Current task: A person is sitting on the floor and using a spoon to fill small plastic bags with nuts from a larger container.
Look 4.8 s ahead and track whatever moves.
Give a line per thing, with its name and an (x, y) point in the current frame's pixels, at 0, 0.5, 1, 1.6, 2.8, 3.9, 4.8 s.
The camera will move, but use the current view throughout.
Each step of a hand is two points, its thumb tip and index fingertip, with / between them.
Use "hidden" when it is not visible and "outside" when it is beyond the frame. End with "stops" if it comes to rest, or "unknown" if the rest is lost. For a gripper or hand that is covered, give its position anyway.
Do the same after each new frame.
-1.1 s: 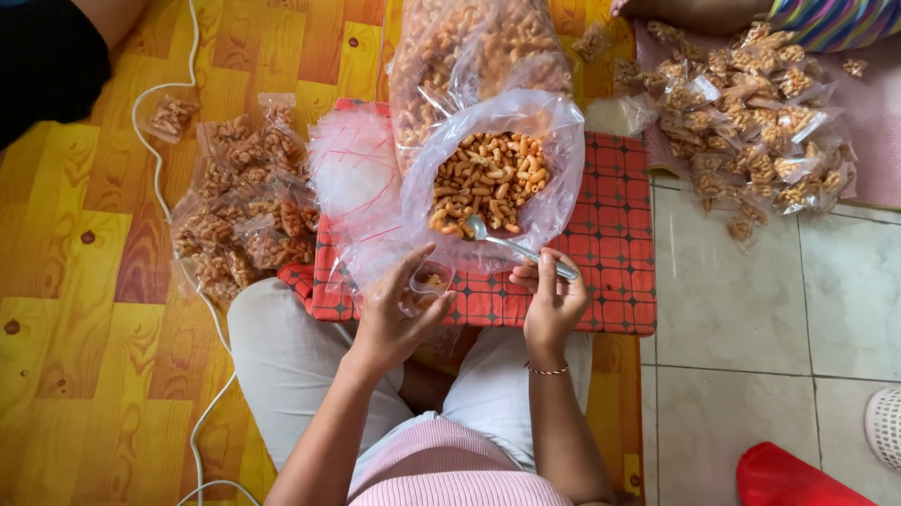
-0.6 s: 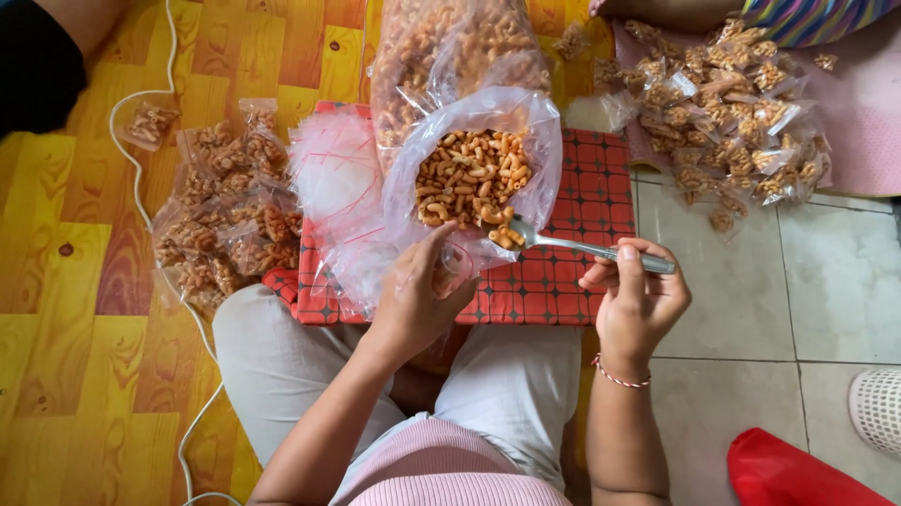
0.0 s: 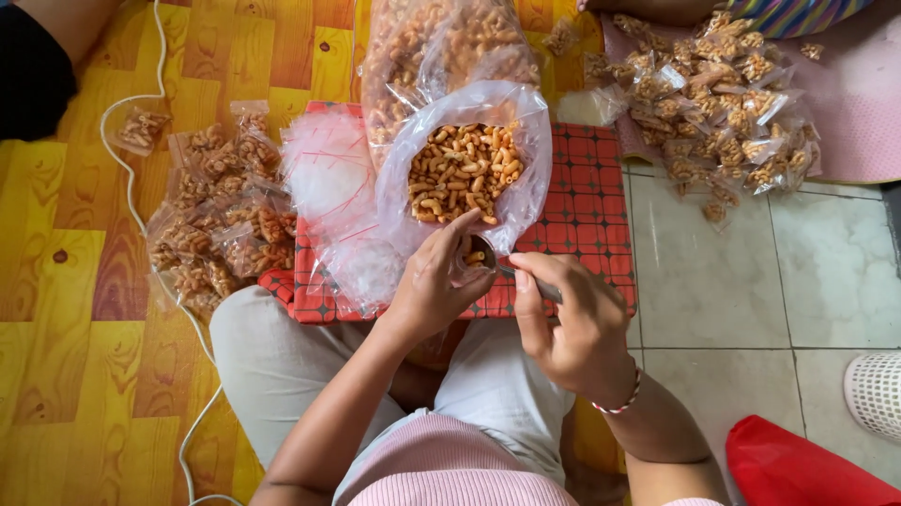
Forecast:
metal spoon: (515, 274) (515, 241) (492, 245) (500, 242) (486, 233) (500, 228) (484, 237)
small clear plastic snack bag: (472, 261) (397, 276) (394, 280) (398, 280) (407, 274) (409, 273) (407, 263)
left hand: (497, 275)/(482, 203) (432, 279)/(406, 233) (428, 282)/(403, 239) (428, 285)/(407, 243) (435, 283)/(413, 240) (437, 285)/(410, 233) (445, 268)/(398, 213)
right hand: (525, 270)/(513, 258) (548, 251)/(544, 243) (515, 254)/(513, 247) (539, 246)/(533, 242) (510, 244)/(505, 238) (544, 231)/(541, 225) (505, 248)/(507, 245)

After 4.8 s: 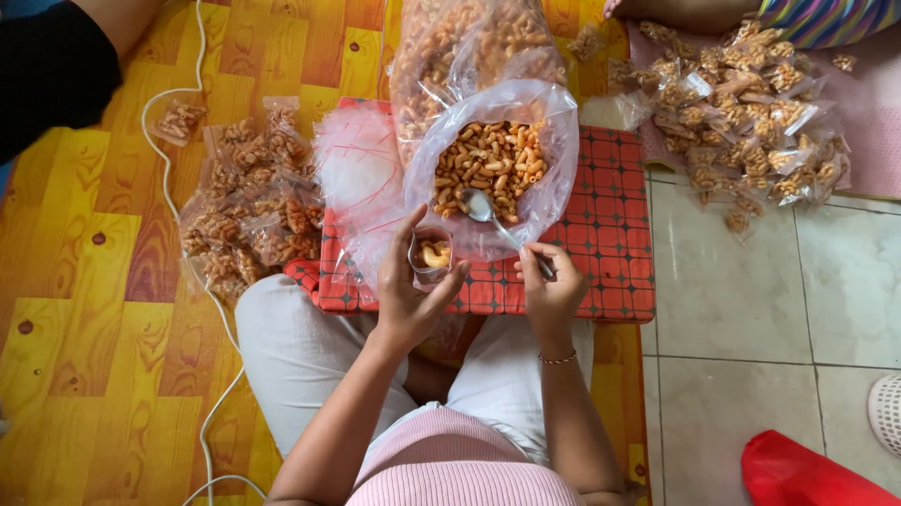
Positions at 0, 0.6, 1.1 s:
small clear plastic snack bag: (432, 257) (488, 285) (486, 291)
left hand: (469, 264)/(426, 207) (501, 307)/(490, 246) (496, 296)/(499, 278)
right hand: (527, 247)/(530, 245) (509, 267)/(503, 264) (509, 273)/(499, 270)

